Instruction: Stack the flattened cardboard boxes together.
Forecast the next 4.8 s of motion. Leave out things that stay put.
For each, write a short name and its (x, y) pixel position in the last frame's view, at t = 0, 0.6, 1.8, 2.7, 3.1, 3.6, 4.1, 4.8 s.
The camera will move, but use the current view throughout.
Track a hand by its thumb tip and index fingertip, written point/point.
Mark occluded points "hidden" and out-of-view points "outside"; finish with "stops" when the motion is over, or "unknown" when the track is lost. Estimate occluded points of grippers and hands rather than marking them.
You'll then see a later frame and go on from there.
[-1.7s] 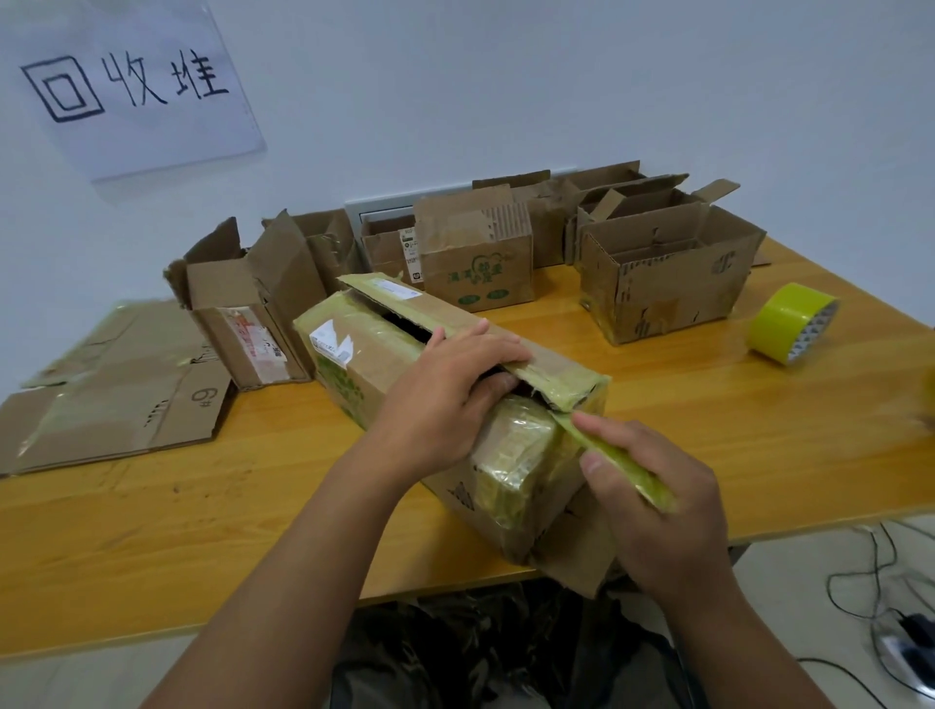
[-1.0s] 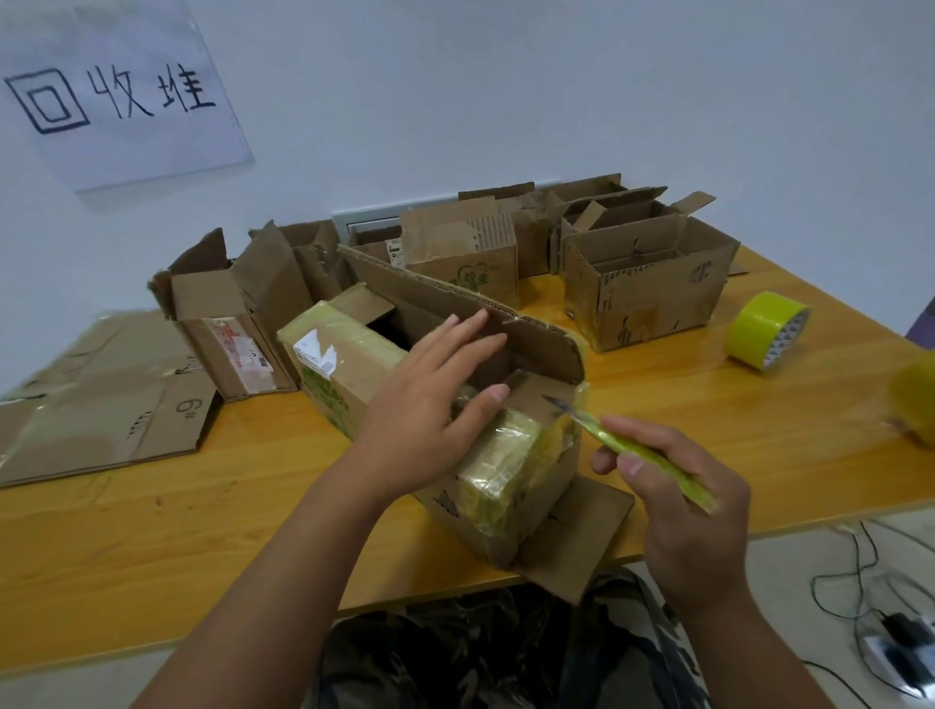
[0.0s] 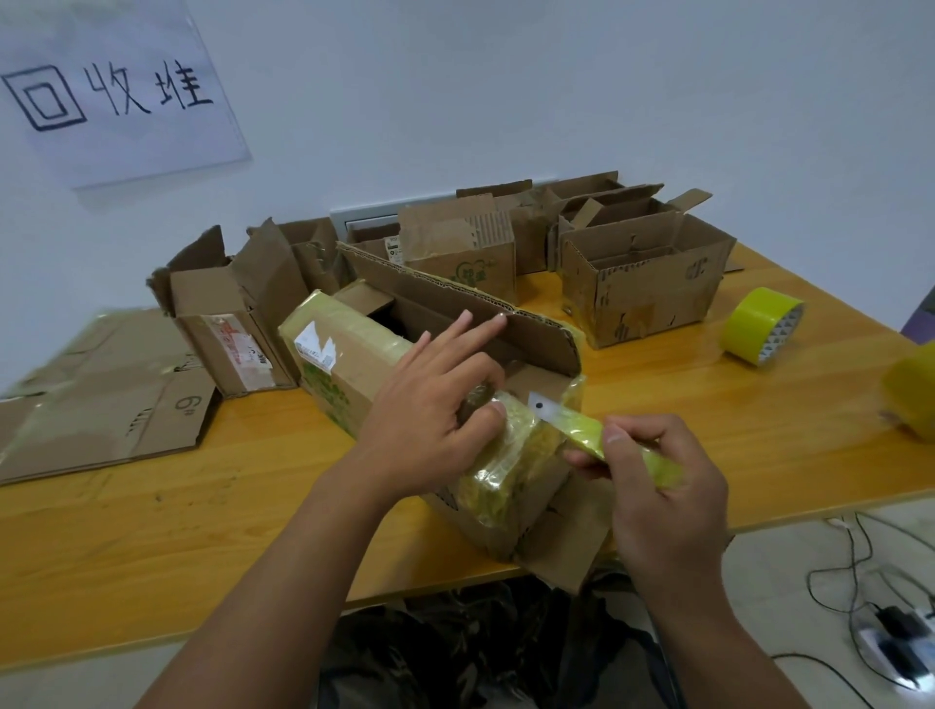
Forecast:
yellow-taped cardboard box with green print: (438, 405) (437, 404) (440, 408) (446, 406) (445, 406) (445, 406) (424, 419) (311, 477)
yellow utility knife: (602, 439) (589, 438) (612, 443) hidden hidden (682, 458) stops
left hand: (501, 400)/(507, 397) (490, 383)/(498, 396) (531, 394)/(514, 394) (529, 397)/(515, 390) (529, 396)/(515, 391) (498, 388)/(466, 382) (352, 482)/(368, 444) (175, 435)/(121, 415)
right hand: (612, 425)/(601, 421) (599, 426)/(584, 428) (604, 468)/(607, 445) (607, 378)/(600, 392) (564, 441)/(567, 399) (557, 326)/(555, 357) (576, 304)/(575, 327) (468, 339)/(479, 287)

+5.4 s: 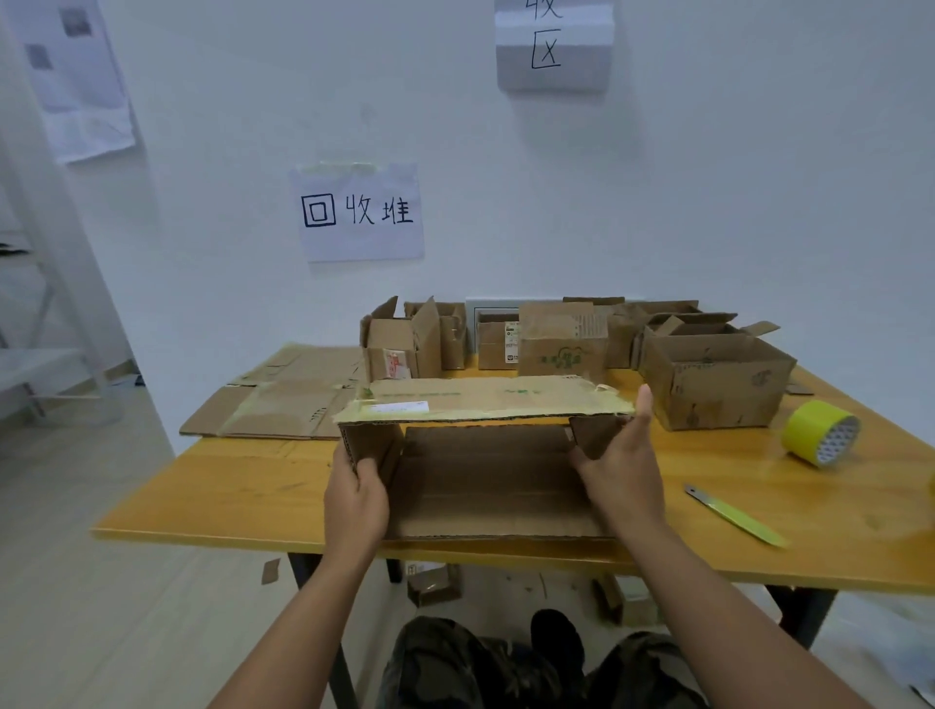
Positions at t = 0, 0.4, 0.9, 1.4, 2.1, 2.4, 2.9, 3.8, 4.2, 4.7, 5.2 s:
yellow-taped cardboard box with green print: (489, 453) (448, 471) (462, 486) (463, 487) (466, 491) (466, 491) (462, 489) (472, 520) (372, 491) (263, 404) (292, 351)
left hand: (363, 453)/(370, 436) (289, 486)/(323, 459) (424, 509)/(408, 476) (451, 508)/(436, 480) (480, 477)/(475, 451) (446, 474)/(429, 449) (451, 484)/(422, 452) (447, 524)/(445, 488) (333, 525)/(320, 485) (240, 449)/(186, 416) (256, 386)/(233, 356)
right hand: (567, 445)/(641, 381) (574, 501)/(553, 451) (523, 534)/(531, 500) (500, 493)/(520, 457) (490, 467)/(492, 443) (488, 467)/(492, 443) (524, 478)/(533, 447) (486, 471)/(513, 452) (404, 432)/(438, 419) (331, 384)/(346, 397) (322, 393)/(329, 365)

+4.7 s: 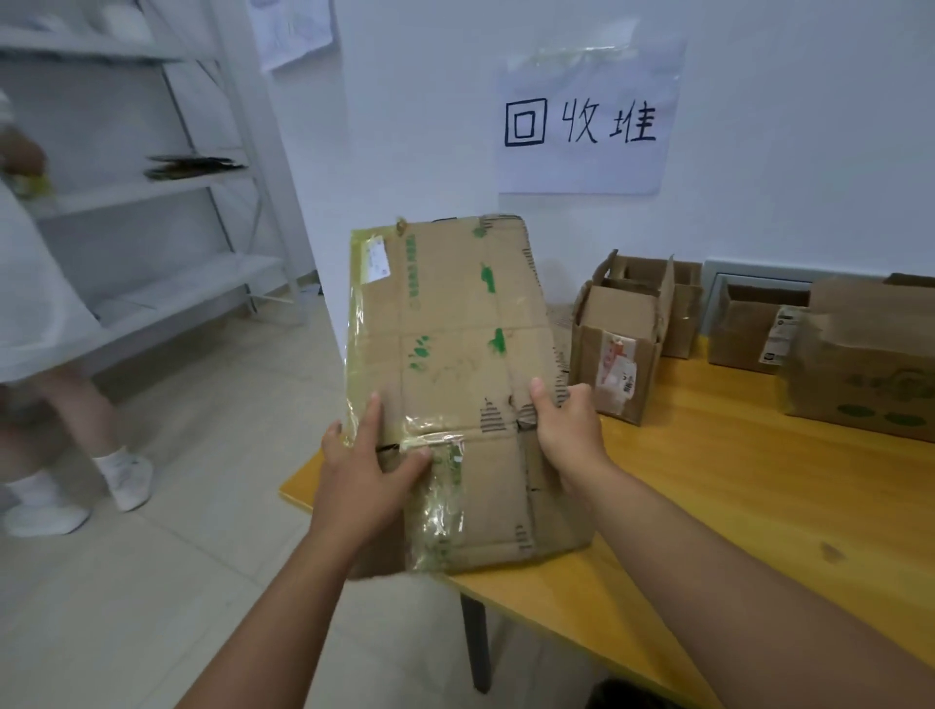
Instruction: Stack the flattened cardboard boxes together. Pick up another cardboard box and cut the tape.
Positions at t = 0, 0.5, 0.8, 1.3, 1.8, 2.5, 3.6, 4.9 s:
yellow-taped cardboard box with green print: (456, 392) (485, 318) (493, 348) (495, 348) (494, 351) (482, 352) stops
small cardboard box with red and white label: (621, 344) (621, 344) (621, 344) (621, 344) (621, 344) (621, 344) (779, 430) (843, 476)
left hand: (427, 448)/(371, 391) (439, 350)/(418, 311) (452, 356)/(440, 332) (490, 378)/(491, 363) (500, 386)/(493, 366) (652, 381)/(577, 326) (727, 432)/(688, 406) (913, 542)/(910, 470)
right hand: (538, 376)/(551, 393) (515, 374)/(525, 337) (511, 386)/(519, 358) (494, 390)/(513, 369) (547, 436)/(552, 397) (752, 504)/(759, 467) (910, 509)/outside outside

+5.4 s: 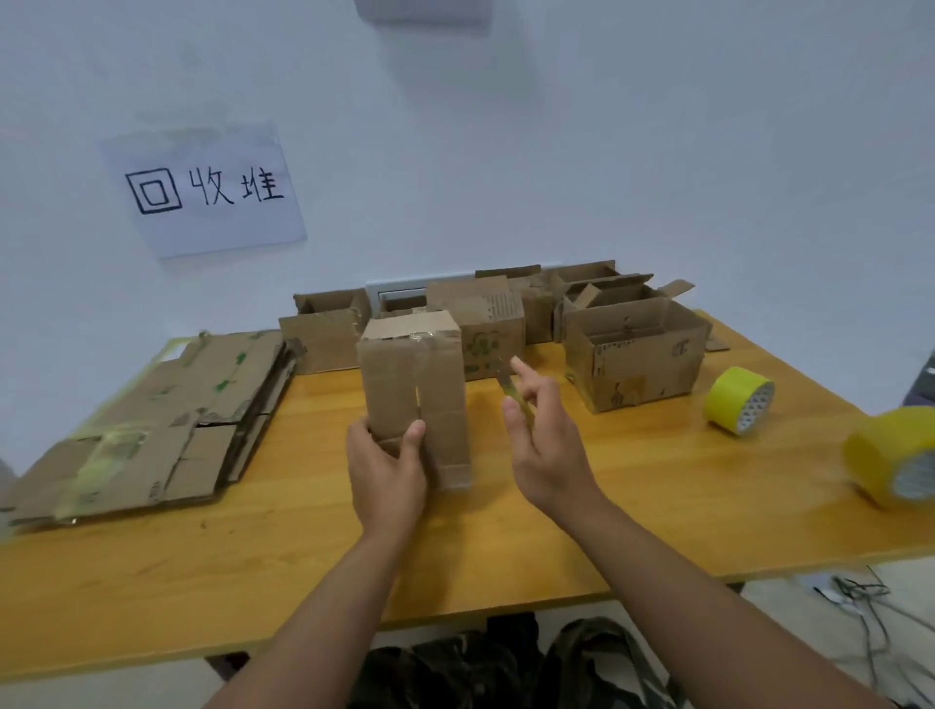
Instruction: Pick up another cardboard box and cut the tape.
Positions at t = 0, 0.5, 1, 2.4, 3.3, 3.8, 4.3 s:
small cardboard box with red and white label: (416, 398) (413, 404) (422, 405) (416, 402) (415, 403) (406, 395) (368, 378)
yellow utility knife: (519, 401) (431, 372) (448, 373) (425, 401) (427, 414) (434, 433) (397, 381)
left hand: (414, 417)/(382, 417) (412, 407)/(378, 361) (415, 400)/(401, 370) (409, 400)/(395, 367) (411, 400)/(395, 365) (414, 395)/(377, 350) (351, 345)/(275, 313)
right hand: (504, 402)/(506, 388) (435, 383)/(439, 382) (459, 391)/(457, 371) (436, 432)/(438, 402) (439, 439)/(441, 414) (447, 471)/(443, 440) (418, 399)/(407, 374)

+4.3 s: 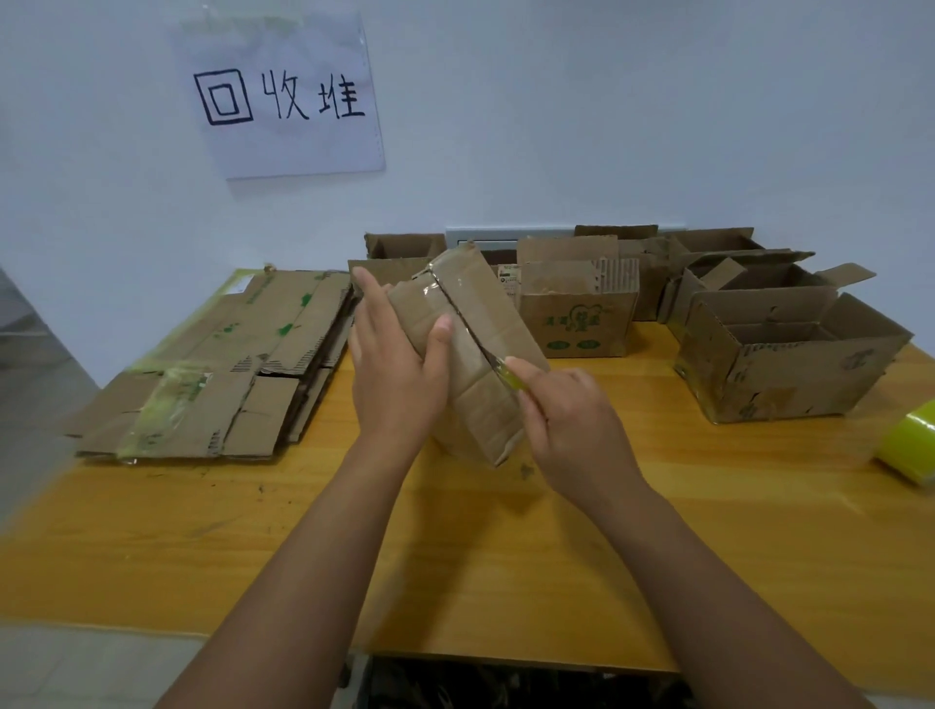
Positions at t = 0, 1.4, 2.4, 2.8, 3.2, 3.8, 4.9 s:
small cardboard box with red and white label: (453, 351) (433, 335) (438, 373) (457, 412) (453, 428) (454, 428) (458, 422)
yellow utility knife: (510, 377) (495, 360) (559, 349) (553, 364) (565, 361) (597, 364) (631, 381)
left hand: (445, 315)/(357, 264) (472, 409)/(441, 352) (480, 414)/(454, 376) (536, 435)/(496, 409) (511, 388)/(515, 349) (511, 376)/(530, 343) (523, 388)/(510, 399)
right hand: (521, 393)/(507, 357) (508, 374)/(487, 343) (569, 364)/(548, 315) (553, 377)/(539, 342) (546, 372)/(547, 333) (603, 348)/(590, 355) (637, 381)/(618, 370)

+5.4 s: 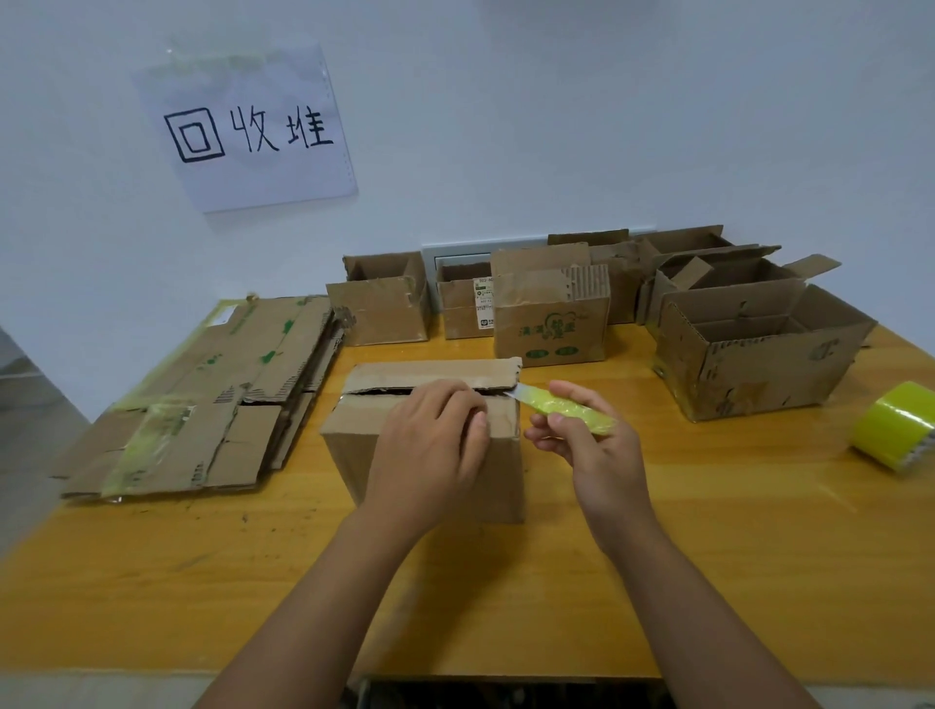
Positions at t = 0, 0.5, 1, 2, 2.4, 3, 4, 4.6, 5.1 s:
small cardboard box with red and white label: (427, 440) (427, 436) (426, 435) (427, 431) (430, 432) (435, 431) (444, 430) stops
yellow utility knife: (561, 408) (565, 391) (569, 387) (569, 404) (568, 414) (574, 407) (577, 432) (613, 446) (544, 377)
left hand: (480, 411)/(481, 406) (482, 412)/(487, 392) (512, 423)/(488, 386) (517, 431)/(489, 381) (518, 431)/(492, 383) (516, 435)/(497, 385) (519, 427)/(493, 388) (517, 423)/(494, 385) (512, 434)/(491, 393)
right hand: (551, 411)/(546, 383) (562, 390)/(555, 370) (567, 385)/(558, 367) (566, 406)/(560, 384) (566, 418)/(560, 394) (576, 409)/(571, 389) (581, 441)/(582, 415) (610, 460)/(615, 428) (520, 389)/(519, 365)

